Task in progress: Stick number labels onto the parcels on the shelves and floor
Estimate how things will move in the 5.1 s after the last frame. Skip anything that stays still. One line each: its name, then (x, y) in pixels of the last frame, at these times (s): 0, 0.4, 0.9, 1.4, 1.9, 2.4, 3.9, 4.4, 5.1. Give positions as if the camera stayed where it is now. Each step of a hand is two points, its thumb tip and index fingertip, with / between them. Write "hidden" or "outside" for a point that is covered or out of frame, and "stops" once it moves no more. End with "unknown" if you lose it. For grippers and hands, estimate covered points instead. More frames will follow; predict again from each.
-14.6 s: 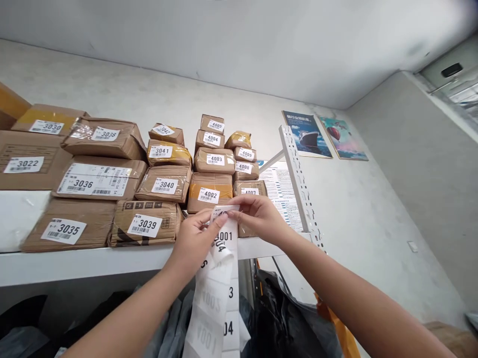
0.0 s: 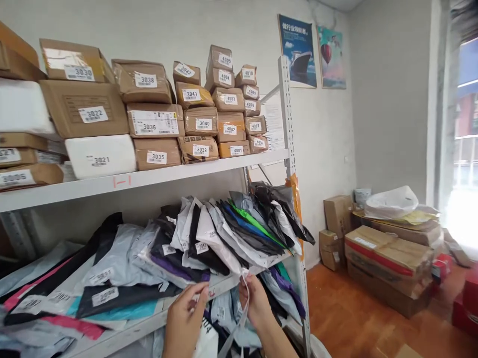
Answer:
strip of number labels: hidden (254, 248) (258, 243) (261, 234) (265, 235) (248, 246) (257, 250) (234, 253) (261, 255)
blank label backing paper: (205, 336) (243, 258) (236, 247) (225, 263) (223, 266) (222, 253) (223, 249) (218, 254) (218, 253)
white plastic mailer bag: (228, 237) (236, 215) (236, 214) (241, 204) (245, 208) (234, 214) (235, 224) (231, 220) (239, 227)
black plastic mailer bag: (246, 235) (246, 235) (246, 235) (237, 205) (239, 206) (250, 225) stops
left hand: (206, 289)/(207, 284) (232, 235)/(232, 233) (228, 222)/(224, 227) (217, 236)/(215, 246) (216, 241)/(212, 250) (220, 228)/(221, 232) (227, 224)/(230, 220) (228, 228)/(225, 232) (227, 227)/(225, 220)

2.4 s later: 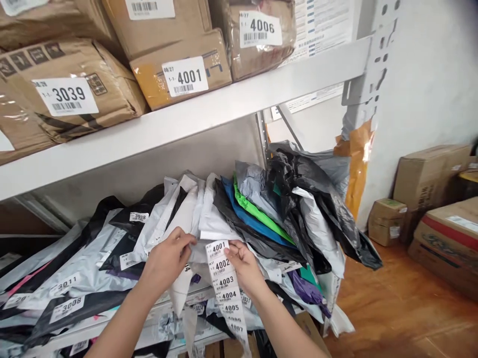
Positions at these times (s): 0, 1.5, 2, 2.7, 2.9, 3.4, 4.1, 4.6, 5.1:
strip of number labels: (226, 288) (230, 326) (199, 298) (249, 309) (249, 300) (260, 286) (232, 292) (232, 300) (240, 296)
blank label backing paper: (181, 293) (174, 296) (173, 296) (176, 290) (196, 281) (205, 275) (200, 277) (204, 288) (213, 288)
white plastic mailer bag: (213, 219) (213, 237) (207, 229) (209, 255) (211, 264) (184, 208) stops
black plastic mailer bag: (243, 227) (243, 227) (243, 227) (243, 227) (247, 231) (242, 222) (242, 238) stops
blue plastic mailer bag: (250, 217) (250, 217) (250, 217) (250, 217) (250, 217) (239, 200) (242, 222) stops
left hand: (186, 244)/(193, 245) (192, 244)/(201, 233) (197, 247)/(197, 247) (199, 242)/(201, 225) (219, 243)/(225, 236) (220, 225)/(220, 231) (230, 247)/(228, 241) (228, 250)/(226, 248) (226, 244)/(226, 239)
right hand: (226, 247)/(228, 246) (226, 306)/(226, 293) (197, 253)/(200, 256) (242, 255)/(242, 256) (254, 237)/(249, 234) (278, 228)/(261, 226) (228, 248)/(228, 247) (227, 251)/(227, 245) (228, 259)/(229, 255)

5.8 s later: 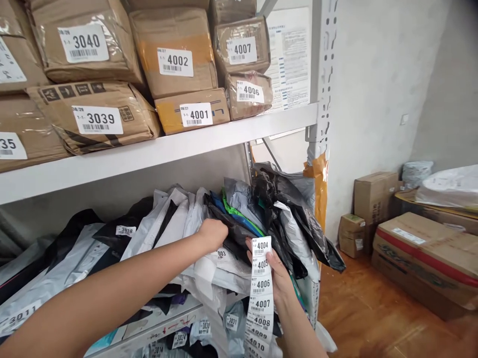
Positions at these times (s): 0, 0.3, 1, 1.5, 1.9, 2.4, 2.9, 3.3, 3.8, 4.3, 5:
strip of number labels: (261, 296) (263, 283) (229, 284) (226, 297) (252, 309) (241, 290) (244, 301) (276, 319) (312, 311) (364, 300) (256, 277)
blank label backing paper: (204, 280) (194, 275) (197, 277) (200, 294) (201, 283) (212, 290) (210, 296) (205, 309) (241, 353) hidden hidden
black plastic mailer bag: (235, 237) (236, 234) (240, 243) (240, 243) (241, 255) (241, 247) (241, 247) (241, 247) (241, 247) (235, 249) (231, 225)
blue plastic mailer bag: (235, 217) (238, 212) (238, 227) (238, 227) (238, 227) (238, 227) (238, 227) (238, 227) (238, 227) (238, 227) (239, 218)
left hand: (220, 239)/(221, 238) (214, 235)/(217, 241) (223, 241)/(222, 243) (218, 246)/(217, 244) (223, 247)/(230, 241) (231, 240)/(229, 254) (233, 250)/(227, 248) (234, 252)/(225, 245) (248, 308)/(241, 319) (213, 227)/(218, 221) (233, 254)/(226, 266)
right hand: (263, 252)/(259, 247) (268, 246)/(260, 237) (224, 247)/(221, 253) (219, 254)/(225, 261) (254, 292)/(256, 289) (236, 248)/(236, 258) (236, 253)/(247, 270) (256, 284)/(262, 295) unknown

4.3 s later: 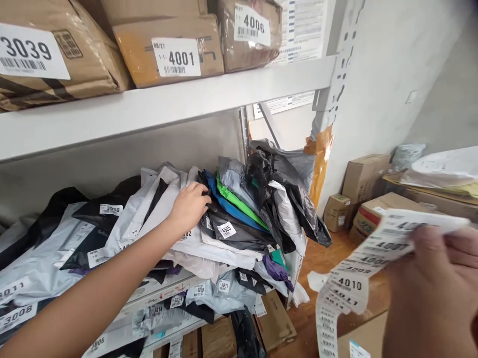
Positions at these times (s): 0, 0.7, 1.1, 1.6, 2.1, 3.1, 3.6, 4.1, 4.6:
strip of number labels: (355, 273) (248, 252) (230, 252) (228, 265) (234, 266) (243, 256) (260, 259) (264, 243) (248, 248)
black plastic mailer bag: (228, 227) (223, 203) (209, 189) (205, 192) stops
blue plastic mailer bag: (232, 207) (233, 196) (232, 208) (232, 208) (232, 208) (215, 192) (233, 216) (237, 223) (237, 223)
bright green plastic mailer bag: (239, 203) (239, 203) (239, 203) (239, 203) (239, 203) (239, 203) (239, 203) (233, 197) (221, 196)
left hand: (205, 206)/(211, 199) (225, 232)/(218, 242) (222, 215)/(228, 221) (220, 221)/(219, 223) (220, 224)/(217, 223) (231, 210)/(228, 211) (231, 216)/(229, 206) (233, 203)/(233, 206) (234, 210)/(227, 216)
right hand: (396, 225)/(406, 223) (261, 207)/(258, 206) (230, 222)/(227, 227) (222, 227)/(227, 238) (239, 244)/(245, 260) (234, 221)/(238, 217) (246, 236)/(251, 245) (263, 203)/(259, 207) (236, 210)/(238, 220)

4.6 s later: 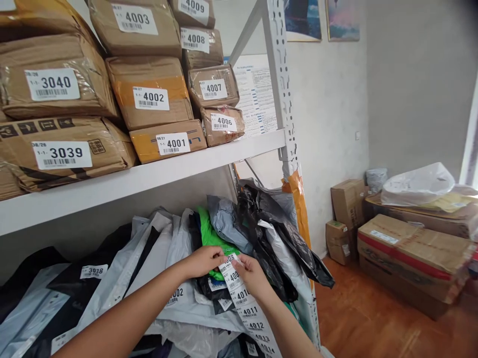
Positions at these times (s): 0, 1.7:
strip of number labels: (246, 303) (256, 255)
bright green plastic mailer bag: (214, 242) (196, 232)
left hand: (228, 256)/(221, 264) (204, 258)/(216, 255)
right hand: (229, 258)/(232, 268) (258, 247)/(256, 244)

